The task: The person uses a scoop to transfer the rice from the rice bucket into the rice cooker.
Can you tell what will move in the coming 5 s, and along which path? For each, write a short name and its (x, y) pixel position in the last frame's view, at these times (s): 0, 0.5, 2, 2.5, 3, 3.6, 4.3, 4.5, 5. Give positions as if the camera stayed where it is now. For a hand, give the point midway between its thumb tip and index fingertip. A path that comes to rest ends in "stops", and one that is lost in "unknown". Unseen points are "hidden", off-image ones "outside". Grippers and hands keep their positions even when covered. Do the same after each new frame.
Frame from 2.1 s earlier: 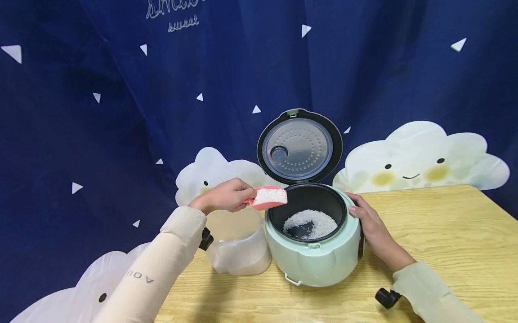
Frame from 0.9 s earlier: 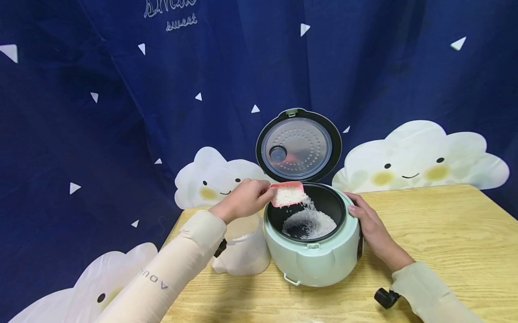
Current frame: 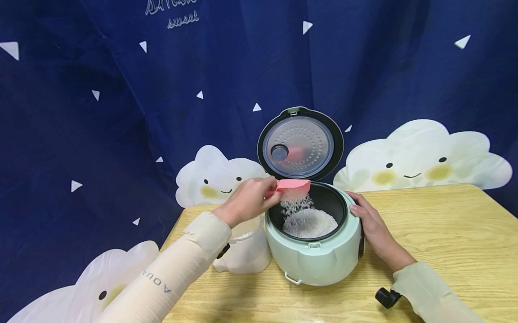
pink plastic rice scoop: (292, 188) (289, 189) (283, 192) (258, 188) (231, 198) (223, 226) (226, 232) (225, 234) (226, 241)
left hand: (277, 194) (274, 193) (267, 196) (240, 196) (213, 201) (209, 223) (219, 229) (220, 231) (226, 236)

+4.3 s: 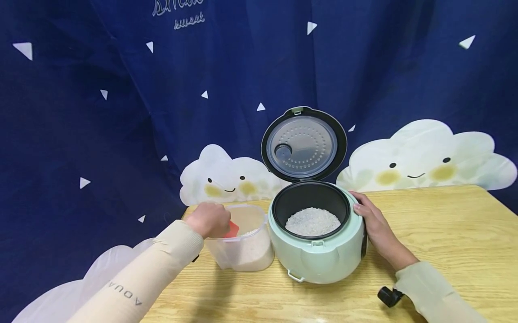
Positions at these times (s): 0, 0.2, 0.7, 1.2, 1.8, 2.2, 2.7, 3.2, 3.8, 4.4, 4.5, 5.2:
pink plastic rice scoop: (230, 230) (228, 232) (230, 238) hidden hidden hidden hidden hidden hidden (227, 245) (227, 245) (231, 248)
left hand: (223, 227) (224, 229) (230, 234) (229, 234) (231, 233) (231, 234) (229, 231) (229, 230) (229, 230) (230, 232) (231, 233) (235, 238)

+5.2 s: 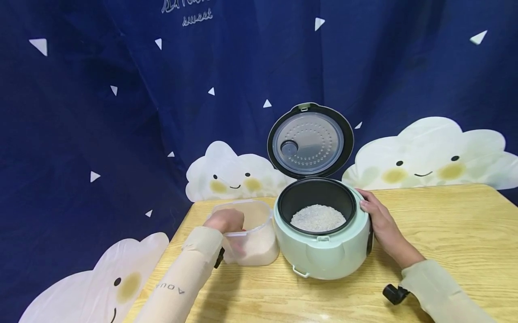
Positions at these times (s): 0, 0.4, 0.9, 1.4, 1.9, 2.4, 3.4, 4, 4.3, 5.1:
pink plastic rice scoop: (236, 244) (238, 245) (241, 245) (246, 244) (253, 237) (254, 227) (252, 217) (248, 213) (245, 212) (242, 207)
left hand: (240, 234) (242, 234) (246, 235) (248, 234) (247, 230) (245, 225) (236, 215) (233, 213) (230, 213) (227, 209)

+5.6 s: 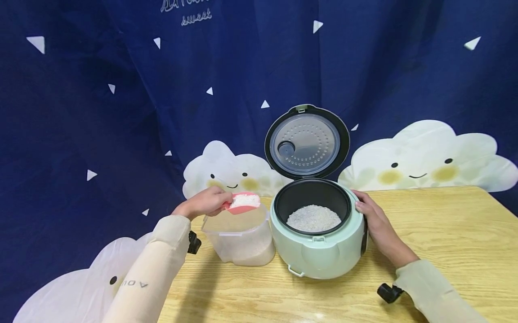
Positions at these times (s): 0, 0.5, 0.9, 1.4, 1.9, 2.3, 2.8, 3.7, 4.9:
pink plastic rice scoop: (243, 203) (247, 203) (247, 202) (256, 198) (269, 198) (278, 194) (282, 191) (287, 190) (288, 187)
left hand: (228, 204) (233, 205) (233, 205) (241, 201) (253, 200) (262, 197) (265, 194) (271, 191) (272, 192)

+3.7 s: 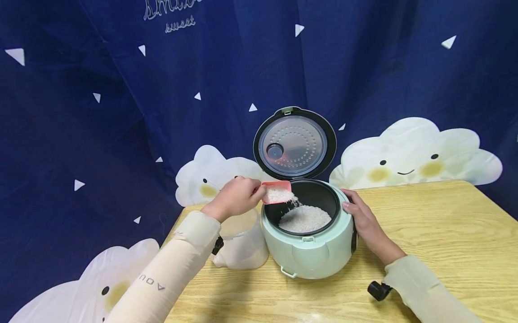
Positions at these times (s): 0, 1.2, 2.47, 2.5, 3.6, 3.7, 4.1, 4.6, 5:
pink plastic rice scoop: (277, 192) (277, 189) (232, 198) (231, 198) (224, 227) (225, 228) (228, 232) stops
left hand: (261, 193) (262, 194) (216, 199) (215, 199) (216, 224) (217, 226) (222, 231) (225, 233) (226, 233)

